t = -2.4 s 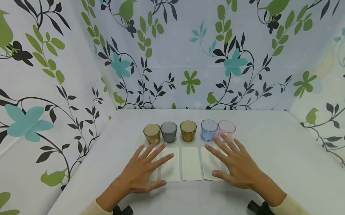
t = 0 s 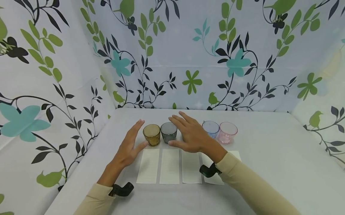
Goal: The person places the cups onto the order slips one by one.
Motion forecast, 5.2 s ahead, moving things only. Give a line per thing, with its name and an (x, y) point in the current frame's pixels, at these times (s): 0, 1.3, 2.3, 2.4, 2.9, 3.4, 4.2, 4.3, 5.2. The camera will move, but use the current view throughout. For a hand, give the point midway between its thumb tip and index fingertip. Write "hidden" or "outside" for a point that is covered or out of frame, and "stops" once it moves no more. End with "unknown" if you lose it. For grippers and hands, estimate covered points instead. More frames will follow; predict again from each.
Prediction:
amber glass cup: (152, 135) (152, 135) (151, 135) (151, 135) (149, 133) (147, 134) (147, 145) (147, 145) (149, 150)
left hand: (143, 131) (141, 127) (137, 124) (136, 125) (134, 125) (134, 126) (133, 134) stops
right hand: (167, 130) (146, 129) (147, 131) (147, 131) (145, 130) (143, 132) (141, 143) (141, 144) (143, 146)

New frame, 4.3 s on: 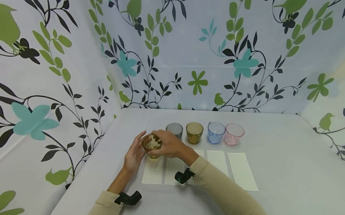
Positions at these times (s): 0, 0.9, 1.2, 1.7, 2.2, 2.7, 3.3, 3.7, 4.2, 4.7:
left hand: (139, 135) (141, 136) (142, 136) (146, 139) (154, 141) (156, 143) stops
right hand: (147, 144) (149, 147) (150, 146) (155, 140) (160, 130) (165, 125) (169, 128) stops

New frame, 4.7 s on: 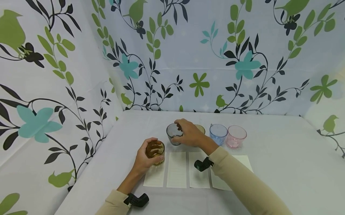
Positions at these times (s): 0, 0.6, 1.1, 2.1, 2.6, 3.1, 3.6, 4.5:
gray glass cup: (175, 134) (176, 138) (176, 143) (177, 150) stops
right hand: (170, 131) (171, 134) (172, 139) (173, 146) (173, 147) (174, 149) (173, 149) (173, 138)

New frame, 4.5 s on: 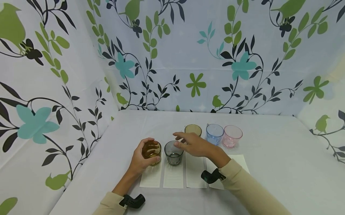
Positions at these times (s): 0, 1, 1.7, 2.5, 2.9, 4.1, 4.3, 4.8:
right hand: (170, 139) (178, 127) (182, 128) (186, 130) (187, 130) (186, 130) (187, 131) (188, 135)

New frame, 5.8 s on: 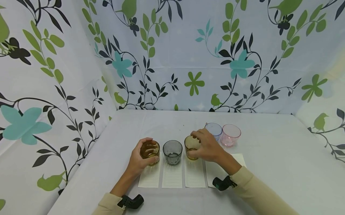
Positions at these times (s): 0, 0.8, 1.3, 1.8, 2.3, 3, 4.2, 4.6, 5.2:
right hand: (187, 144) (187, 148) (188, 148) (187, 147) (188, 140) (197, 132) (206, 129) stops

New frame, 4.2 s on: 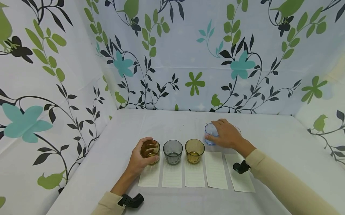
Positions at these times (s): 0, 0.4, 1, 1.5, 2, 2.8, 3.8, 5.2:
blue glass cup: (212, 134) (212, 134) (210, 132) (211, 131) (213, 134) (215, 142) (216, 152) (216, 152)
right hand: (206, 129) (206, 129) (204, 128) (205, 127) (206, 130) (208, 138) (208, 148) (209, 149)

